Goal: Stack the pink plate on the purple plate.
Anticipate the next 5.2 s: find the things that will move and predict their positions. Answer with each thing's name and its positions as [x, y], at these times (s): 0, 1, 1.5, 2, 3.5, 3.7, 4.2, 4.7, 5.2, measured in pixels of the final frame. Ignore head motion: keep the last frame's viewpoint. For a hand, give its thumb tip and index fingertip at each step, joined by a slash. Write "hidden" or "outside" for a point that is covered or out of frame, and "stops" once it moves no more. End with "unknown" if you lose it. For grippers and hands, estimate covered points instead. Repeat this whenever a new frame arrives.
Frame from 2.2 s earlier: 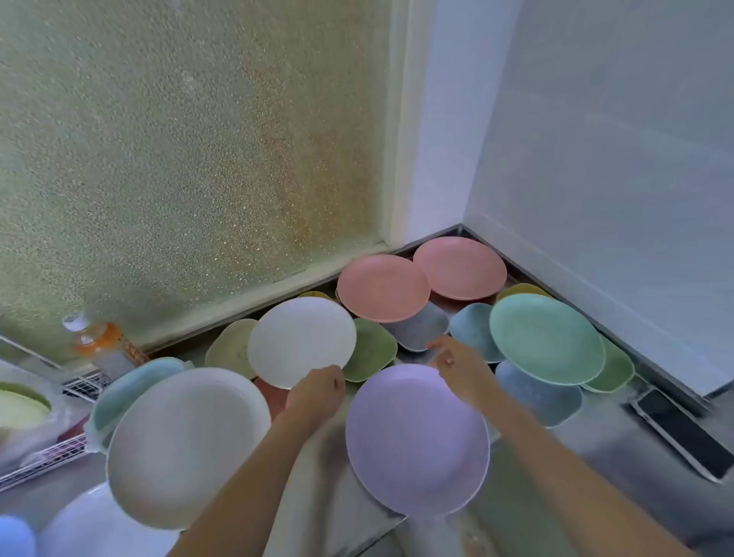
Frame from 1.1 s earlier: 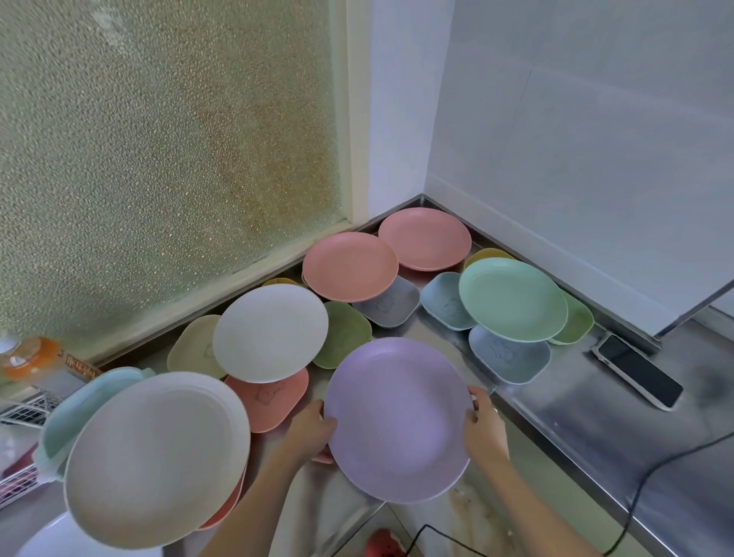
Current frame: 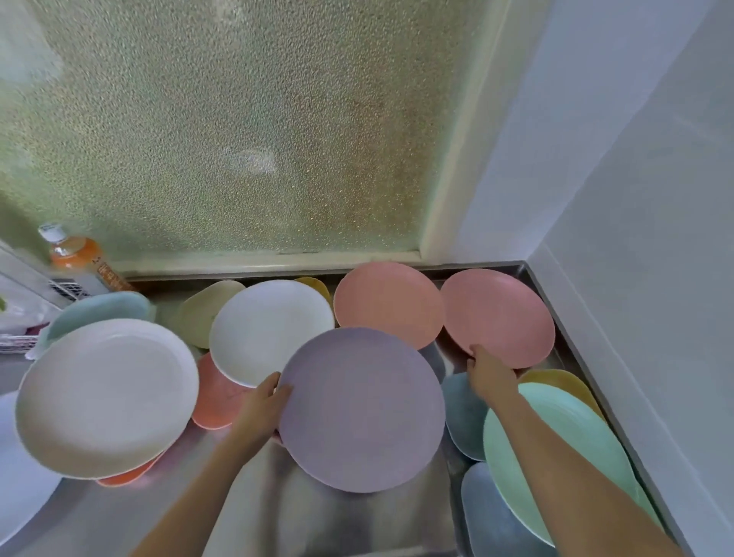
purple round plate: [361, 409] [313, 456] [245, 524] hidden hidden hidden hidden hidden hidden
large pink round plate: [497, 318] [368, 378] [253, 521] [238, 522] [304, 512] [302, 511] [305, 511] [302, 513] [283, 507]
left hand: [293, 386]/[300, 391] [268, 417]/[276, 406] [163, 505]/[184, 495] [152, 513]/[178, 536] [226, 484]/[236, 486] [229, 478]/[240, 481] [218, 488]/[239, 439] [229, 459]/[258, 427] [205, 452]/[232, 427]
right hand: [471, 359]/[471, 355] [391, 457]/[377, 450] outside outside [390, 481]/[382, 461] [393, 482]/[375, 462] [389, 489]/[377, 468] [370, 467]/[353, 415] [356, 441]/[358, 398]

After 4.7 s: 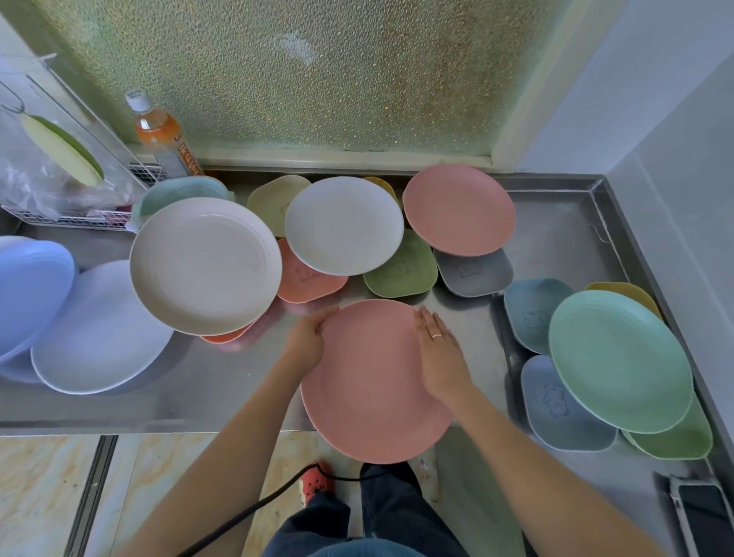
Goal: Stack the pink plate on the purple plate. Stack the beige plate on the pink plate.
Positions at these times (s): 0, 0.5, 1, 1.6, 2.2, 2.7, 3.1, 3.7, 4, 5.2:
large pink round plate: [375, 380] [361, 372] [355, 374] [357, 375] [363, 371] stops
smaller pink round plate: [459, 209] [459, 209] [460, 210] [453, 222] [359, 367] stops
beige round plate: [205, 266] [205, 266] [205, 266] [205, 266] [205, 266] [205, 266] [205, 266] [205, 266] [210, 267] [363, 357]
left hand: [312, 331]/[334, 309] [293, 321]/[314, 304] [287, 337]/[286, 355] [288, 340]/[291, 351] [291, 343]/[301, 343] [284, 366]/[301, 328] [295, 355]/[304, 334] [264, 330]/[271, 320] [201, 321]/[178, 338] [290, 344]/[299, 326]
right hand: [436, 350]/[423, 305] [427, 326]/[432, 288] [448, 273]/[446, 242] [453, 263]/[451, 271] [396, 434]/[394, 432] [392, 427]/[390, 424] [393, 425]/[395, 427] [365, 371]/[364, 375] [316, 348]/[320, 360] [431, 349]/[431, 332]

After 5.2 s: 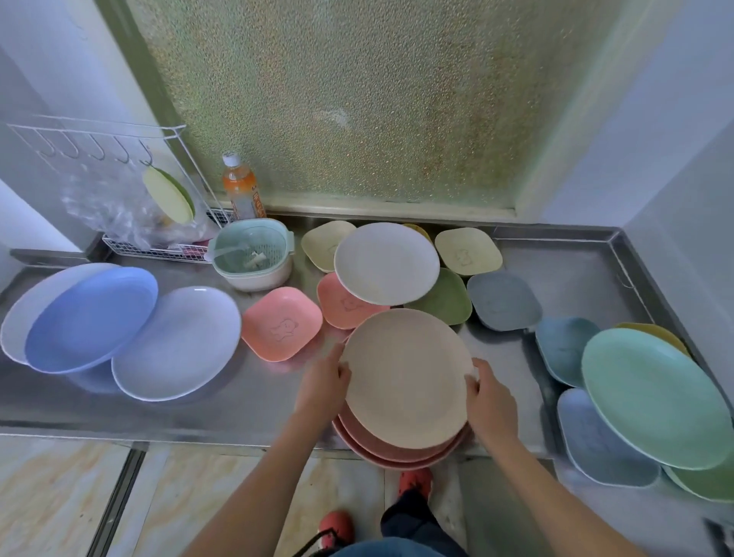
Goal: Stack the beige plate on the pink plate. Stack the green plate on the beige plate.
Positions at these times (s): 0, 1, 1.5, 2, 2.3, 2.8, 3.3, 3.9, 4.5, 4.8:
beige round plate: [408, 378] [401, 396] [414, 398] [414, 398] [414, 398] hidden hidden hidden hidden hidden
green round plate: [656, 399] [656, 399] [656, 399] [629, 382] [464, 353] [412, 395] [408, 394] [410, 398] [413, 385] [413, 385]
left hand: [342, 363]/[349, 348] [338, 378]/[334, 358] [349, 373]/[344, 373] [352, 373]/[352, 376] [352, 371]/[347, 363] [356, 367]/[358, 371] [353, 367]/[357, 353] [354, 364]/[357, 356] [304, 354]/[301, 352] [164, 356]/[154, 340]
right hand: [471, 375]/[470, 360] [462, 392]/[472, 362] [570, 432]/[596, 402] [593, 422]/[588, 399] [468, 429]/[450, 406] [429, 484]/[403, 456] [472, 399]/[482, 362] [469, 403]/[479, 362] [427, 369]/[416, 345] [340, 354]/[322, 339]

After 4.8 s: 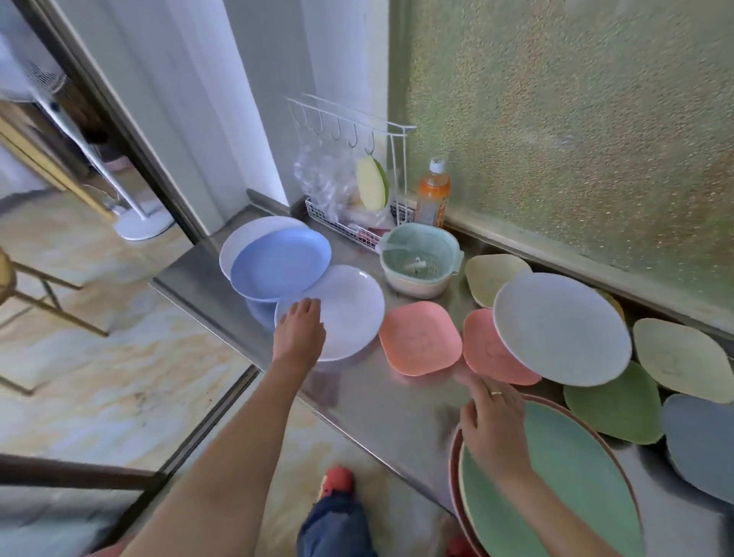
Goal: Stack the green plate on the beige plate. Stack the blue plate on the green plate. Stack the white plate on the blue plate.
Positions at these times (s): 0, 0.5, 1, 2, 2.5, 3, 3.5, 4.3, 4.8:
blue round plate: [280, 264] [275, 254] [339, 278] [542, 485] [541, 502] [539, 501] [545, 505] [546, 507] [538, 505]
matte white round plate: [562, 328] [562, 328] [562, 328] [562, 328] [562, 328] [562, 328] [562, 328] [565, 327] [606, 391]
left hand: [317, 321]/[314, 303] [271, 294]/[293, 279] [293, 326]/[323, 321] [492, 403]/[519, 376] [491, 414]/[520, 392] [493, 416]/[520, 397] [488, 421]/[502, 412] [481, 429]/[488, 417] [490, 376]/[490, 387]
right hand: [471, 404]/[457, 377] [351, 335]/[340, 317] [407, 303]/[399, 297] [638, 505]/[647, 485] [648, 530]/[659, 507] [649, 531]/[640, 529] [624, 428]/[655, 399] [596, 374]/[601, 360] [672, 460]/[695, 443]

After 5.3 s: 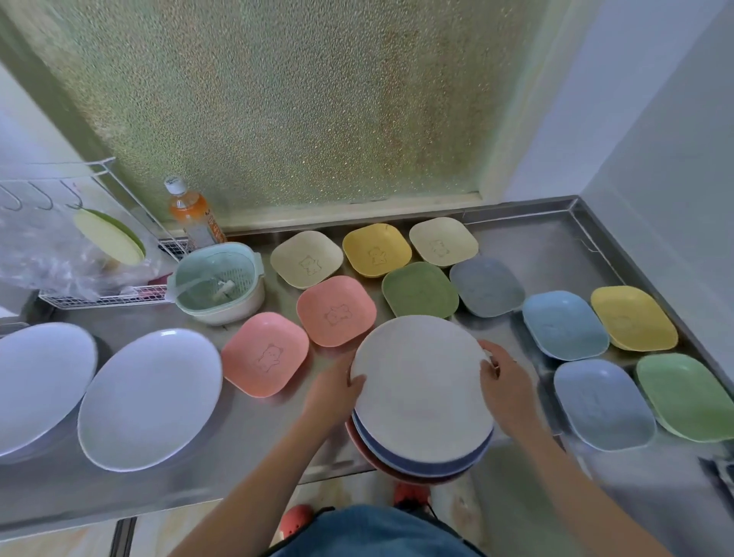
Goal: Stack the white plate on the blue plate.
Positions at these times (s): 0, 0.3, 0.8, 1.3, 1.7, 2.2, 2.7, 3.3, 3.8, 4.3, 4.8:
left hand: [362, 374]/[365, 349] [359, 382]/[364, 356] [364, 386]/[354, 368] [367, 390]/[358, 363] [365, 389]/[357, 362] [392, 438]/[354, 354] [404, 467]/[390, 368] [387, 460]/[389, 365] [389, 447]/[384, 358] [388, 448]/[384, 362] [232, 433]/[231, 381]
right hand: [486, 363]/[477, 342] [481, 374]/[479, 354] [475, 377]/[482, 362] [477, 380]/[478, 368] [479, 379]/[479, 367] [481, 382]/[488, 360] [480, 383]/[472, 355] [468, 380]/[484, 355] [466, 377]/[478, 350] [469, 380]/[482, 349] [356, 384]/[336, 358]

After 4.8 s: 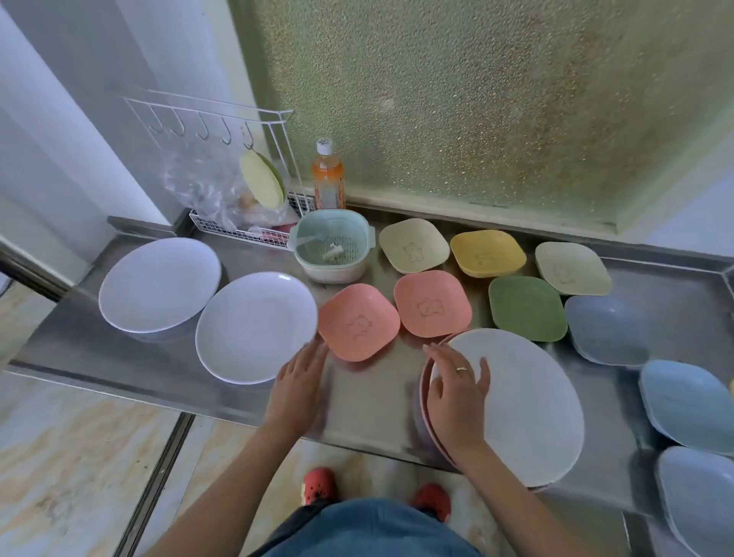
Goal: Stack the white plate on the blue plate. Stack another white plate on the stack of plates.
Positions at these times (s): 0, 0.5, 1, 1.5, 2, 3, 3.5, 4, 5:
glossy white round plate: [256, 327] [256, 327] [265, 327] [387, 335] [499, 399] [477, 405] [522, 392] stops
glossy white round plate: [159, 285] [159, 285] [159, 285] [159, 285] [159, 285] [159, 285] [159, 285] [159, 285] [211, 292]
left hand: [314, 382]/[326, 336] [267, 369]/[291, 334] [246, 417]/[267, 371] [280, 342]/[303, 304] [445, 385]/[452, 341] [436, 373]/[439, 354] [242, 333]/[244, 324] [123, 324]/[95, 325] [172, 326]/[179, 327]
right hand: [440, 380]/[428, 348] [348, 385]/[331, 363] [290, 338]/[290, 337] [434, 347]/[420, 344] [582, 423]/[587, 411] [564, 404]/[582, 369] [352, 322]/[341, 319] [221, 305]/[218, 294] [255, 282]/[254, 262]

